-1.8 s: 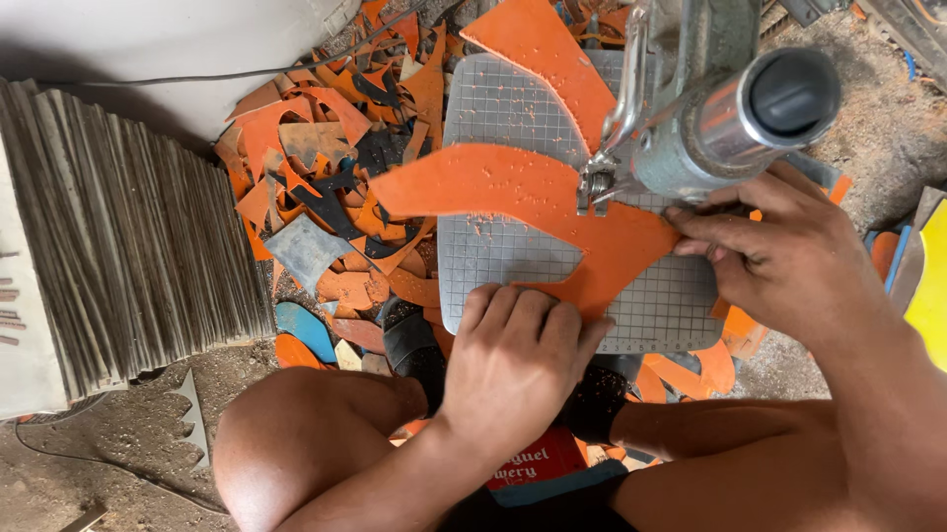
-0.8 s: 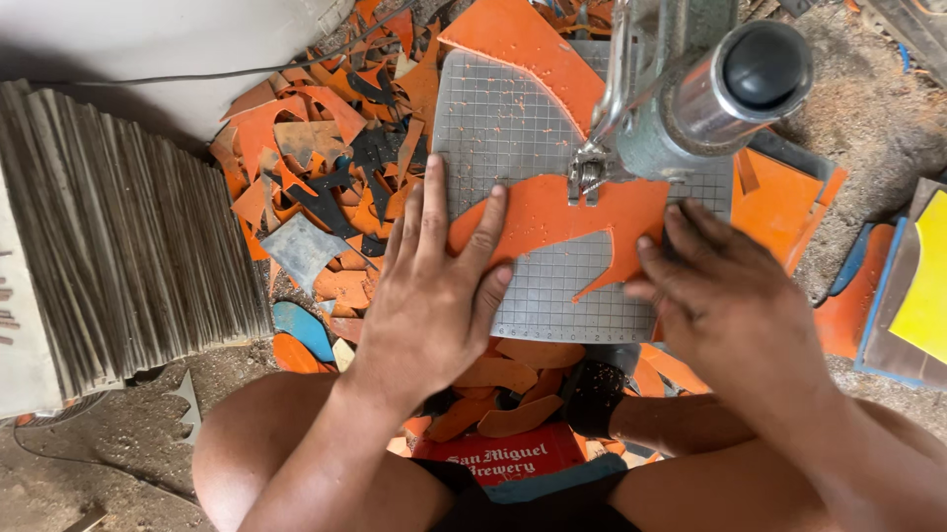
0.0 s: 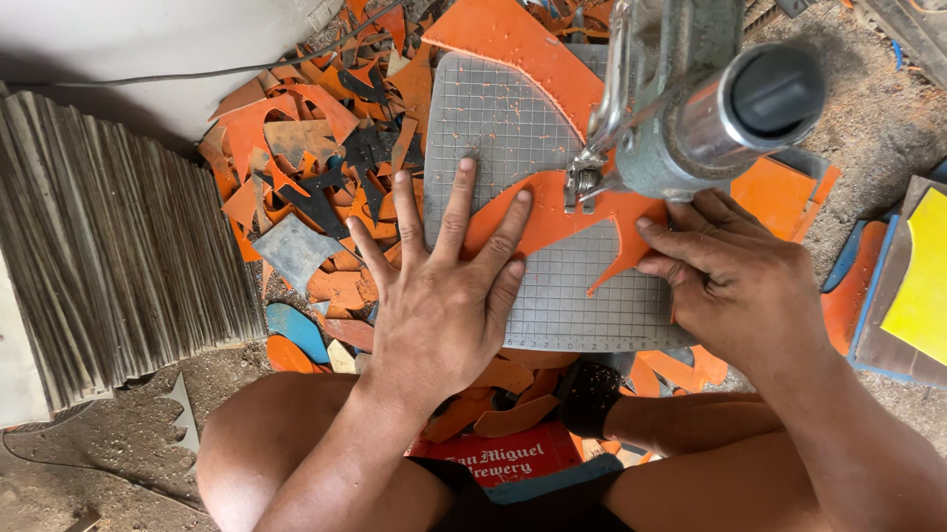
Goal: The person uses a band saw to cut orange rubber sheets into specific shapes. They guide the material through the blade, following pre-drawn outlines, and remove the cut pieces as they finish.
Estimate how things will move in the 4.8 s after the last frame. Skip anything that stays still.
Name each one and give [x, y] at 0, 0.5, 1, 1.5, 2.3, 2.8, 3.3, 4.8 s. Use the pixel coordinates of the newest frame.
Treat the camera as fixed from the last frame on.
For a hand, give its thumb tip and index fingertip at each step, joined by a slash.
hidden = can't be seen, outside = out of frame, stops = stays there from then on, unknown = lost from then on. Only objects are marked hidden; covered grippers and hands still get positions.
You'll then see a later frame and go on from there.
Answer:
irregular orange rubber sheet remnant: [607, 148] [600, 124] [591, 94] [587, 26] outside outside stops
curved orange rubber piece: [525, 214] [527, 198] [534, 174] [512, 173] [353, 321] [378, 377] [505, 398] hidden
large rectangular orange rubber sheet: [769, 199] [769, 199] [769, 199] [769, 199] [769, 199] [769, 199] [769, 199] [829, 204]
left hand: [521, 265]/[526, 203] [531, 247]/[535, 189] [528, 215]/[531, 152] [511, 221]/[436, 127] [340, 341]/[322, 301] [350, 404]/[371, 374] [490, 413]/[483, 399] [738, 268]/[738, 255]
right hand: [662, 259]/[651, 224] [661, 241]/[655, 211] [673, 212]/[673, 201] [674, 143]/[681, 130] [664, 40]/[672, 26] [714, 57]/[729, 32] [827, 66]/[833, 54] [782, 266]/[759, 297]

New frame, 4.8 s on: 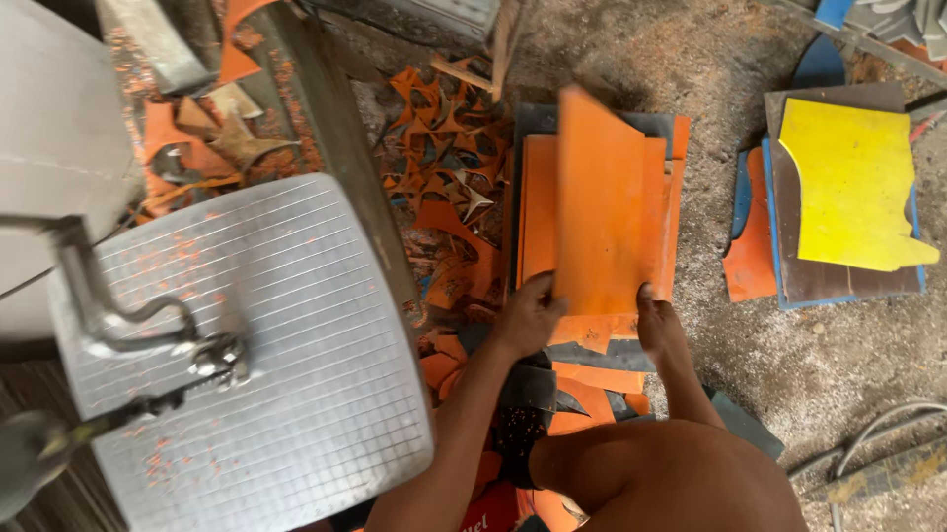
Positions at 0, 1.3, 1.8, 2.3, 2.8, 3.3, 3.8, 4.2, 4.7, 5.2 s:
large rectangular orange rubber sheet: [604, 207] outside outside outside outside outside outside outside outside outside
left hand: [576, 285]/[579, 266] outside outside outside outside/[86, 499] [218, 528]/[65, 437] [280, 527]/[180, 392] [262, 524]/[182, 373] [241, 508]/[173, 365] [218, 484]/[165, 347]
right hand: [634, 257]/[642, 285] [495, 404]/[489, 383] [484, 495]/[419, 443] [453, 451]/[391, 394] [386, 501]/[355, 409] outside/[312, 395] [332, 513]/[275, 299] [311, 519]/[291, 315] [298, 501]/[313, 304] [266, 491]/[279, 295]

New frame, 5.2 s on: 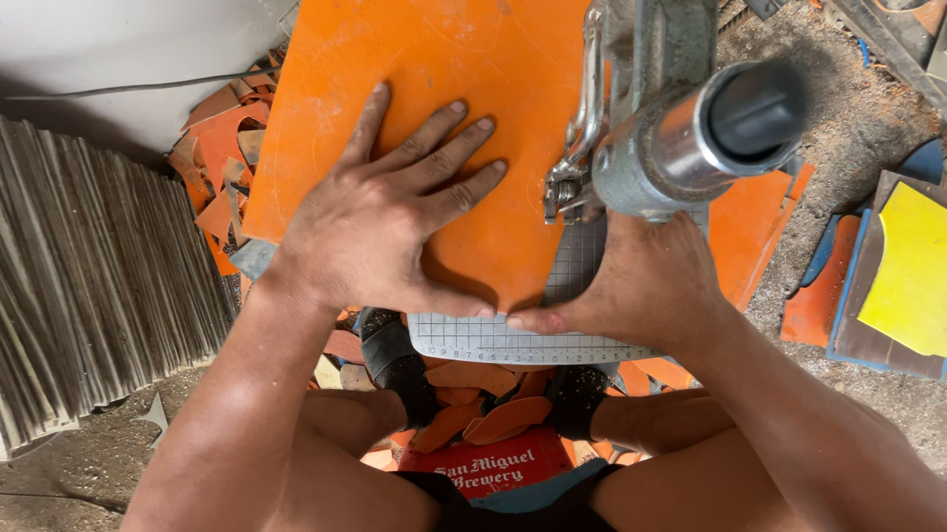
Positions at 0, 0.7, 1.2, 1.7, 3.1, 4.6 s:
large rectangular orange rubber sheet: [422, 103] [422, 100] [421, 99] [426, 87] [434, 66] [392, 65]
left hand: [488, 307]/[495, 171] [489, 296]/[493, 159] [505, 291]/[490, 151] unknown
right hand: [517, 330]/[590, 166] [521, 327]/[573, 154] [531, 315]/[552, 183] [538, 307]/[539, 194] [544, 279]/[548, 170] [563, 269]/[572, 98]

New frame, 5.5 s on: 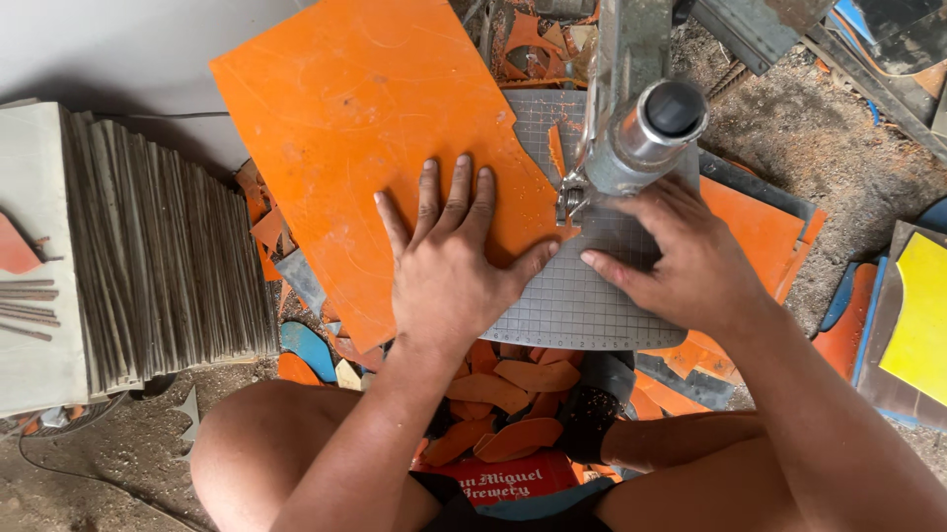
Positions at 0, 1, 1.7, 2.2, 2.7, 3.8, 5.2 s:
large rectangular orange rubber sheet: [385, 155] [373, 181] [366, 175] [366, 158] [381, 209] [581, 413] [540, 395]
left hand: [556, 248]/[481, 172] [558, 254]/[500, 183] [541, 245]/[518, 191] [545, 221]/[516, 165] [517, 245]/[498, 182] [536, 422]/[518, 340] [476, 502]/[482, 430]
right hand: [586, 266]/[601, 200] [584, 262]/[587, 225] [579, 254]/[587, 222] [592, 224]/[594, 190] [628, 201]/[660, 185] [675, 285]/[713, 350] [670, 259]/[690, 316]

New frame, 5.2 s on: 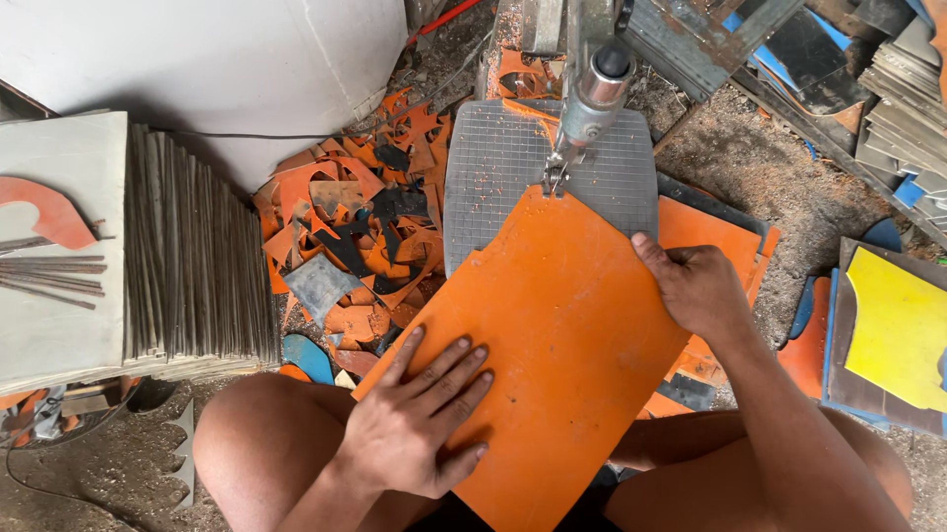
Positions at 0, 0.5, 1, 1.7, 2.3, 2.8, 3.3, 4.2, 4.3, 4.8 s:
large rectangular orange rubber sheet: [533, 355] [525, 338] [525, 329] [525, 314] [533, 298] [557, 293] [587, 287] [597, 268] [595, 266] [595, 256]
left hand: [478, 442]/[483, 376] [465, 426]/[476, 365] [461, 412]/[476, 355] [462, 394]/[479, 341] [472, 381]/[486, 328] [524, 388]/[522, 326] [570, 377]/[555, 319] [542, 354]/[540, 302] [542, 353]/[540, 301] [539, 339]/[539, 290]
right hand: [637, 238]/[660, 293] [635, 240]/[665, 280] [636, 233]/[664, 274] [636, 219]/[662, 261] [638, 204]/[665, 246] [638, 178]/[675, 206] [628, 302]/[706, 234] [615, 295]/[671, 219] [616, 294]/[671, 219] [614, 281]/[672, 209]

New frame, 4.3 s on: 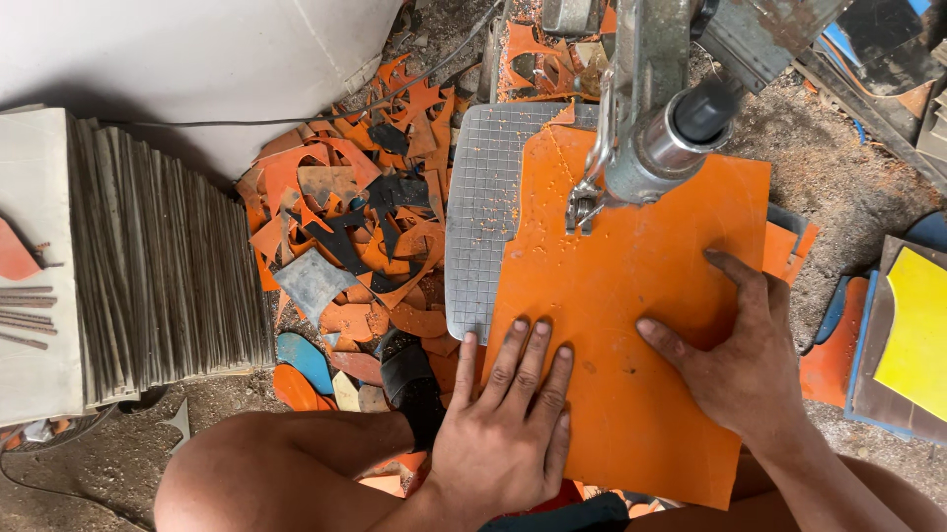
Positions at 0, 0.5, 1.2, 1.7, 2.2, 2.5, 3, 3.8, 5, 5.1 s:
large rectangular orange rubber sheet: [626, 307] [627, 296] [629, 277] [637, 253] [635, 231] [641, 229] [633, 200] [609, 155] [552, 126] [552, 116]
left hand: [561, 415]/[560, 351] [558, 399]/[560, 338] [572, 382]/[572, 318] [595, 361]/[584, 298] [624, 344]/[600, 280] [577, 351]/[558, 293] [525, 314]/[523, 255] [538, 299]/[532, 248] [552, 308]/[548, 259] [546, 291]/[543, 247]
right hand: [647, 335]/[720, 251] [646, 321]/[722, 240] [653, 281]/[724, 207] [658, 243]/[722, 168] [662, 242]/[721, 188] [586, 310]/[610, 278] [597, 286]/[623, 253] [617, 240]/[632, 196] [654, 167]/[665, 151] [647, 197]/[650, 167]

